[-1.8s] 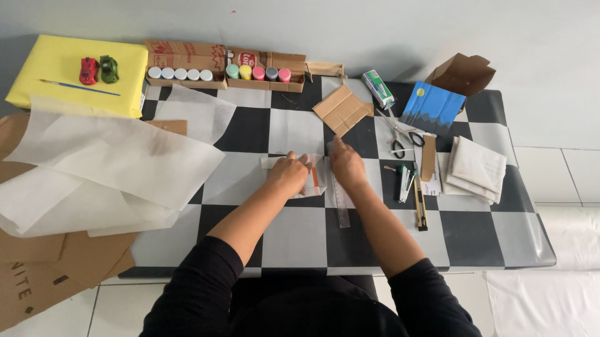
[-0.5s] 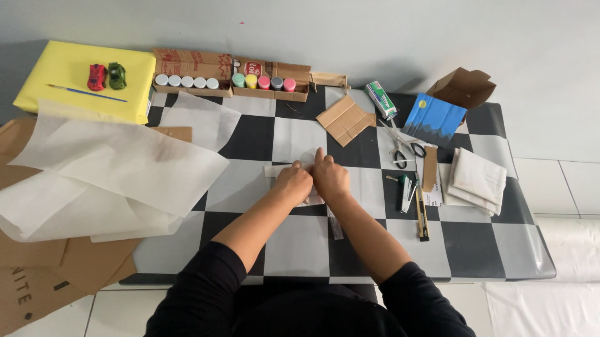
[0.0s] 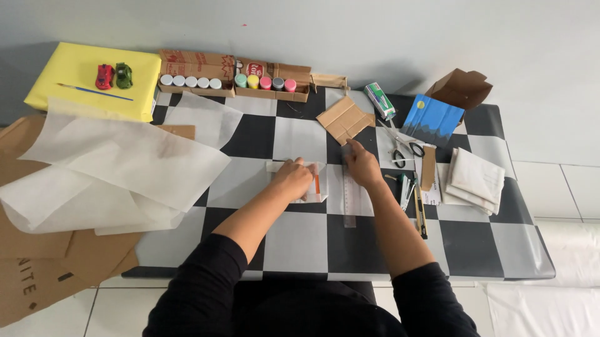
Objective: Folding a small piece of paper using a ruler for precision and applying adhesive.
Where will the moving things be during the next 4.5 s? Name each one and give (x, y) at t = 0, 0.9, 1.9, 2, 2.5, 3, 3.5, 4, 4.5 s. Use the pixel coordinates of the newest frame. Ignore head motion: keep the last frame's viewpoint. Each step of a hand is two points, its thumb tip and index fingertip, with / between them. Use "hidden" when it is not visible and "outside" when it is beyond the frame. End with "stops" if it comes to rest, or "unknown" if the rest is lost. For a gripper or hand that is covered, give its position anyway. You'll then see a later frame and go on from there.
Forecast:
clear plastic ruler: (349, 185) (353, 186) (353, 186) (353, 186) (357, 189) (346, 174) (332, 180) (352, 161) (353, 164)
left hand: (303, 201)/(303, 184) (289, 192)/(286, 196) (291, 181)/(296, 162) (289, 186)/(295, 164) (290, 189)/(298, 186) (292, 189)/(297, 184) (291, 185)/(298, 165) (306, 182)/(307, 168) (311, 182)/(308, 172)
right hand: (348, 158)/(348, 141) (317, 171)/(304, 171) (310, 215)/(306, 209) (327, 197)/(328, 189) (353, 188)/(358, 166) (339, 173)/(338, 167) (314, 168)/(308, 161) (328, 156)/(331, 147) (328, 158)/(327, 154)

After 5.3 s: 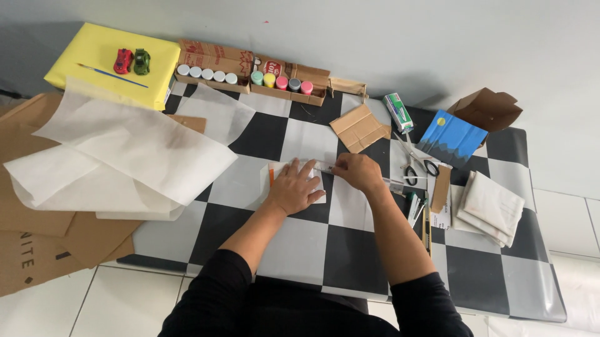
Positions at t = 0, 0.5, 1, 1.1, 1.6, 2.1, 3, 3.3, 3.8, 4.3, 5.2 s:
clear plastic ruler: (357, 177) (356, 185) (357, 183) (358, 177) (357, 168) (354, 162) (349, 169) (360, 177) (359, 163) (360, 161) (367, 196)
left hand: (323, 190)/(313, 181) (314, 186)/(313, 179) (310, 185)/(309, 172) (311, 185)/(310, 172) (311, 185)/(310, 173) (314, 189)/(314, 175) (313, 188)/(314, 181) (312, 187)/(312, 181) stops
right hand: (332, 171)/(337, 167) (332, 179)/(335, 175) (331, 185)/(328, 170) (333, 180)/(329, 169) (334, 176)/(328, 164) (334, 174)/(326, 164) (323, 176)/(316, 168) (343, 182)/(335, 172) (337, 169)/(328, 163) (340, 167)/(330, 167) (342, 200)/(334, 194)

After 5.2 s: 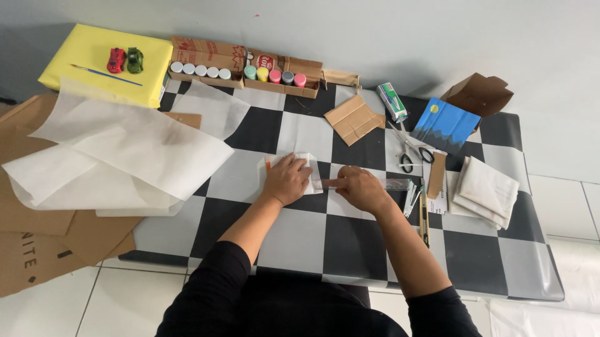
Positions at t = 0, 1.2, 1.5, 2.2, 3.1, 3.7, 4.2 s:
right hand: (338, 190)/(330, 184) (334, 190)/(324, 183) (333, 190)/(323, 183) (332, 182)/(324, 175) (329, 184)/(321, 176) (328, 187)/(322, 176) (342, 186)/(336, 178)

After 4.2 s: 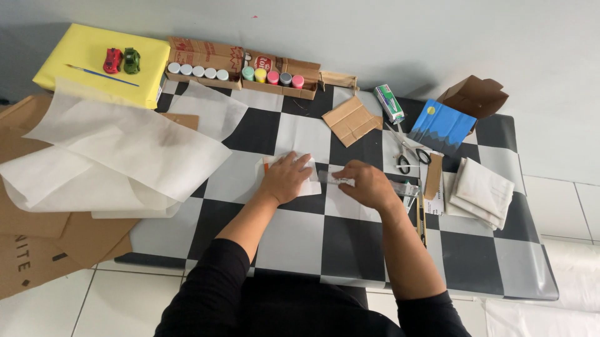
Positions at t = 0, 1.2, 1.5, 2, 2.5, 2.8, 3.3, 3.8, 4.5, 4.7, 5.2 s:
clear plastic ruler: (367, 183) (350, 176) (354, 172) (362, 175) (360, 174) (373, 170) (366, 184) (367, 196) (376, 183) stops
left hand: (301, 173)/(310, 171) (304, 173)/(311, 172) (304, 175)/(310, 173) (305, 177)/(310, 172) (305, 177)/(309, 172) (305, 176)/(309, 172) (305, 177)/(309, 171) (306, 176)/(308, 172) (303, 174)/(314, 167) (298, 170)/(312, 153) (264, 145)/(272, 129)
right hand: (342, 186)/(335, 178) (318, 188)/(311, 181) (320, 184)/(315, 177) (328, 193)/(320, 188) (331, 190)/(327, 187) (342, 188)/(340, 183) (328, 189)/(324, 186) (329, 193)/(326, 193) (331, 192)/(324, 186) (309, 195)/(311, 168) (302, 191)/(304, 163)

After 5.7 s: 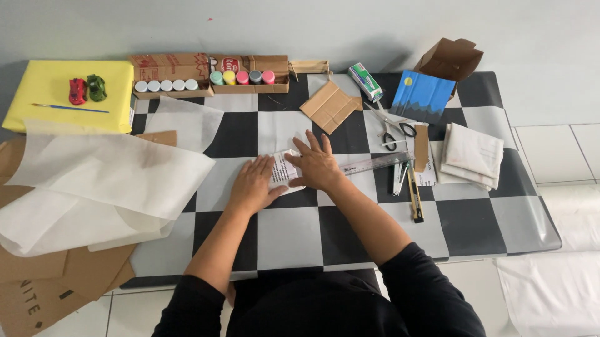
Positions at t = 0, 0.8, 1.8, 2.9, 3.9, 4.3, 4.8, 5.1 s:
left hand: (285, 187)/(274, 161) (289, 194)/(289, 160) (289, 195)/(290, 161) (287, 192)/(285, 156) (287, 192)/(280, 162) (288, 194)/(290, 159) (282, 192)/(285, 157) (283, 191)/(281, 156)
right hand: (290, 186)/(287, 158) (302, 169)/(308, 158) (296, 181)/(292, 175) (298, 174)/(298, 170) (292, 171)/(290, 166) (307, 172)/(304, 164) (296, 199)/(290, 191) (295, 199)/(290, 192)

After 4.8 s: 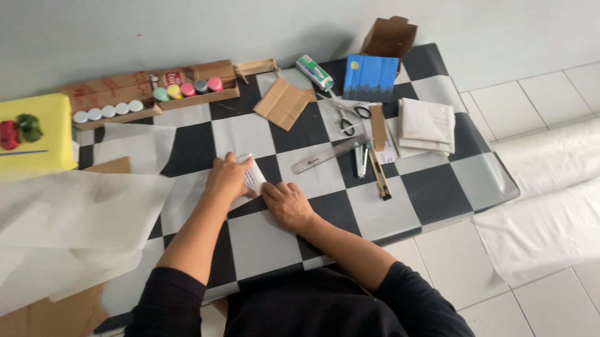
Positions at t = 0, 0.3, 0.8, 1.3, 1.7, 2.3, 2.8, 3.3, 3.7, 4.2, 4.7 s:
small white printed paper with orange stripe: (240, 179) (239, 178) (240, 179) (244, 178) (243, 177) (247, 179) (236, 182) (234, 175) (229, 177) (246, 164) (240, 173)
small glue bottle: hidden hidden hidden hidden hidden hidden (137, 269) (137, 269) (137, 269) (152, 250) (223, 139)
left hand: (254, 196)/(252, 160) (255, 194)/(248, 159) (252, 192)/(241, 158) (258, 188)/(249, 156) (259, 189)/(250, 155) (261, 196)/(251, 162) (251, 199)/(242, 163) (244, 193)/(243, 168) (240, 191)/(245, 170) (258, 182)/(266, 158) (249, 176)/(254, 167)
right hand: (269, 200)/(263, 193) (268, 200)/(262, 194) (267, 205)/(263, 202) (273, 206)/(270, 204) (269, 198)/(267, 197) (276, 200)/(273, 201) (256, 165)/(247, 159) (255, 163)/(247, 154) (257, 158)/(245, 153) (156, 259)/(171, 238) (231, 144)/(233, 140)

